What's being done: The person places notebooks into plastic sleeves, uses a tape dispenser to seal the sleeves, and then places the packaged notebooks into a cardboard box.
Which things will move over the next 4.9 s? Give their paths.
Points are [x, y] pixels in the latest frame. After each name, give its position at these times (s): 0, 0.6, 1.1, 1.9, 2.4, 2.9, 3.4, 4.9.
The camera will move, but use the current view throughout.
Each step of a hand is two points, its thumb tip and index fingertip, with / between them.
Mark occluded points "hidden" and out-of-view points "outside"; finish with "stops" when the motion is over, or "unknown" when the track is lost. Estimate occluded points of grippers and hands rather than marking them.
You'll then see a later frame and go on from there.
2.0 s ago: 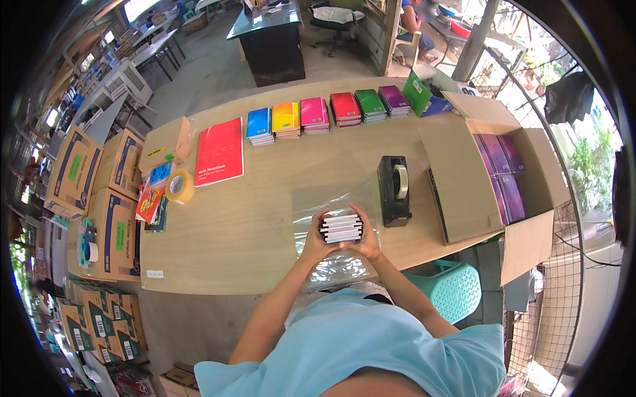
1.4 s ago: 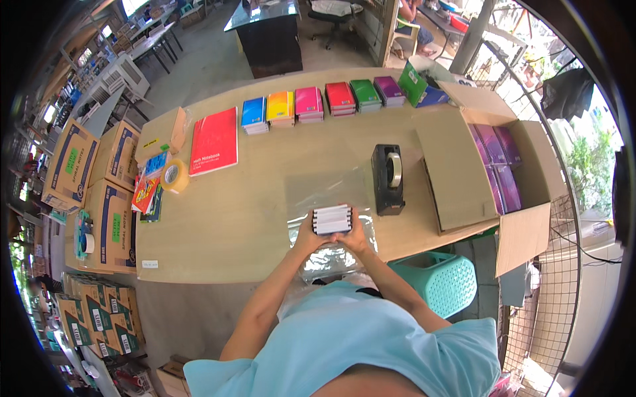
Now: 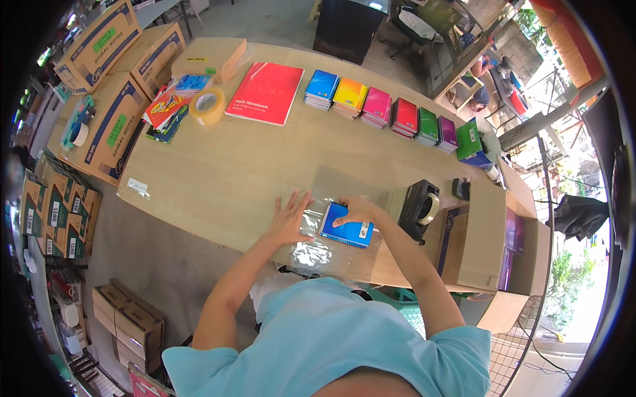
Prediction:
right hand: [334, 227]/[338, 208] [380, 212]/[371, 214] [381, 206]/[357, 214] [361, 261]/[363, 260] [335, 275]/[343, 264] [340, 267]/[344, 262] [353, 275]/[360, 259] [340, 195]/[349, 208]

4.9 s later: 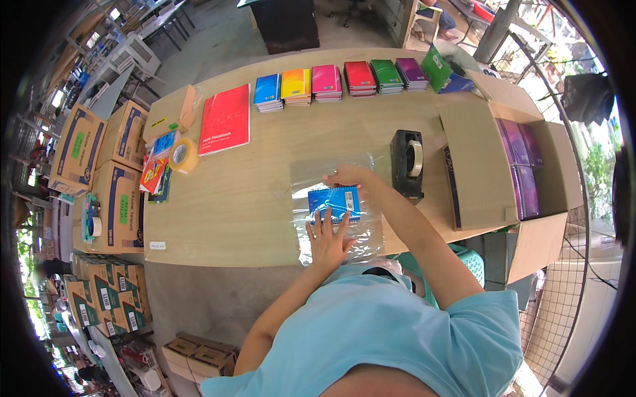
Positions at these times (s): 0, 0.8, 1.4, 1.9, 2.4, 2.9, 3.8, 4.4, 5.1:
right hand: [322, 181]/[339, 189] [340, 167]/[339, 166] [336, 167]/[335, 167] [333, 166]/[333, 165] [335, 166]/[334, 164] [332, 165]/[329, 158] [335, 168]/[333, 162] [333, 176]/[324, 173] [334, 206]/[328, 204]

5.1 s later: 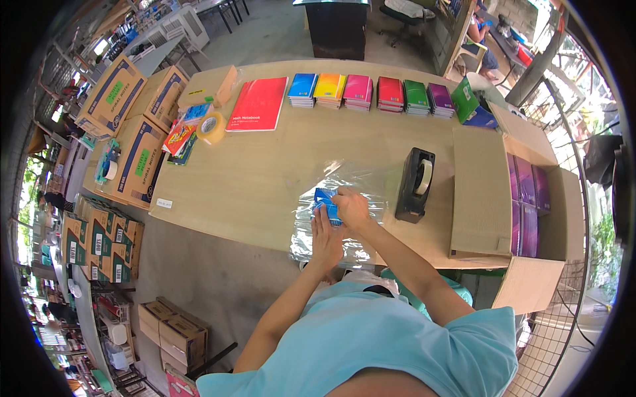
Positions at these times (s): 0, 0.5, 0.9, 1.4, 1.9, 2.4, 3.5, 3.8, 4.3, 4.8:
piece of clear tape: hidden hidden hidden hidden hidden hidden [403, 225] [350, 210] hidden hidden
left hand: [339, 238]/[348, 218] [345, 230]/[343, 204] [349, 226]/[344, 202] [355, 227]/[345, 200] [324, 171]/[326, 145] [330, 221]/[334, 204] [333, 219]/[336, 208] [334, 219]/[337, 209] [313, 210]/[311, 190] [348, 231]/[323, 199]
right hand: [338, 205]/[333, 202] [341, 210]/[338, 207] [342, 210]/[340, 208] [337, 212]/[341, 212] [340, 223]/[338, 206] [346, 223]/[342, 206] [409, 227]/[408, 224] [354, 208]/[374, 194] [354, 228]/[372, 193] [346, 225]/[358, 191]

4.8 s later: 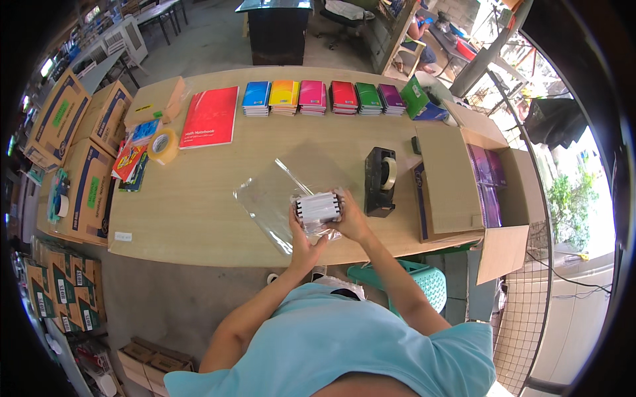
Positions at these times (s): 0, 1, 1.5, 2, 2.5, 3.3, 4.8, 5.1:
piece of clear tape: hidden hidden hidden hidden hidden hidden [389, 201] [391, 216]
left hand: [326, 235]/[296, 207] [296, 239]/[314, 221] [288, 233]/[322, 225] [312, 213]/[314, 178] [325, 230]/[326, 211] [323, 230]/[316, 216] [318, 218]/[317, 216] [319, 218]/[317, 216]
right hand: [322, 229]/[328, 194] [341, 212]/[340, 211] [326, 215]/[325, 212] [318, 218]/[327, 173] [318, 216]/[324, 173] [321, 216]/[324, 176] [389, 203]/[389, 207] [390, 218]/[387, 220]

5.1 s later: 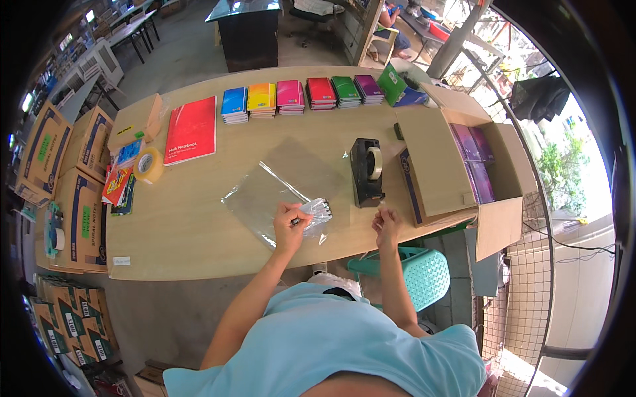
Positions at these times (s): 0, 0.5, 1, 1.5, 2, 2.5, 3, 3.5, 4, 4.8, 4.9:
stack of small spiral notebooks: [311, 213] [311, 216] [314, 217] [334, 221] [325, 219] [321, 222] [326, 224] [330, 227] [326, 226] [327, 225] [330, 222]
clear plastic wrapping sheet: [314, 215] [314, 218] [317, 221] [334, 221] [325, 219] [321, 222] [334, 222] [332, 226] [327, 228] [328, 224] [332, 220]
piece of clear tape: [382, 204] [320, 223] hidden hidden hidden hidden hidden hidden hidden hidden hidden
left hand: [310, 216]/[308, 215] [307, 219]/[305, 212] [314, 219]/[319, 174] [312, 234]/[312, 205] [326, 240]/[318, 198] [322, 236]/[302, 213] [314, 241]/[317, 224] [308, 248]/[332, 229] [302, 252]/[328, 235] [328, 231]/[323, 221] [329, 226]/[322, 223]
right hand: [382, 207]/[379, 209] [318, 222]/[321, 232] [299, 257]/[305, 257] [336, 240]/[351, 209] [324, 240]/[345, 207] [322, 243]/[338, 216] [365, 198]/[368, 192] [343, 219]/[341, 217] [323, 220]/[321, 220] [326, 215]/[344, 179] [344, 217]/[363, 187]

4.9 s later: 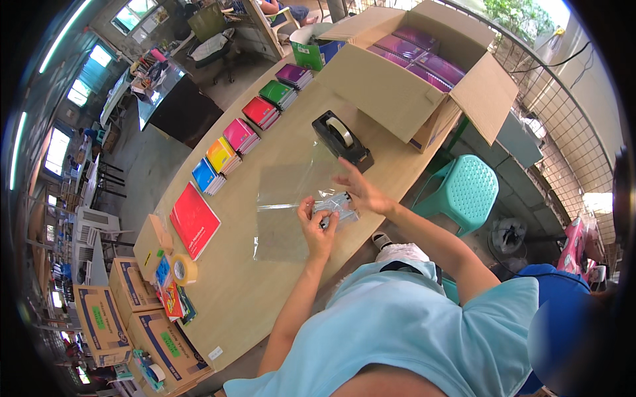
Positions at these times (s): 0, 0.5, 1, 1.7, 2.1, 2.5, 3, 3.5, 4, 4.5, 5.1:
stack of small spiral notebooks: [338, 210] [338, 212] [336, 217] [336, 214] [339, 214] [339, 213] [346, 208] [342, 210] [372, 215] [493, 44] [443, 52]
clear plastic wrapping sheet: [338, 207] [338, 209] [336, 215] [336, 214] [339, 214] [339, 213] [346, 208] [342, 210] [372, 215] [493, 44] [443, 52]
pile of clear plastic sheets: [291, 211] [291, 211] [291, 211] [291, 211] [291, 211] [291, 211] [291, 211] [291, 211] [291, 211] [317, 207] [321, 216]
piece of clear tape: hidden hidden hidden hidden [346, 147] [362, 178] [353, 209] [349, 214] hidden hidden hidden
left hand: [339, 215]/[332, 216] [335, 213]/[313, 196] [330, 216]/[320, 204] [331, 215]/[329, 214] [332, 213]/[329, 215] [337, 216]/[332, 219] [342, 213]/[340, 212] [347, 225]/[349, 204] [368, 241]/[374, 220] [301, 225]/[276, 211] [313, 234]/[283, 224]
right hand: [343, 199]/[342, 160] [330, 188]/[329, 168] [324, 198]/[317, 185] [348, 180]/[348, 173] [345, 148]/[349, 153] [361, 174]/[360, 181] [353, 213]/[362, 219] [351, 217]/[362, 220] [381, 209]/[372, 206] [494, 47]/[502, 28] [433, 62]/[439, 54]

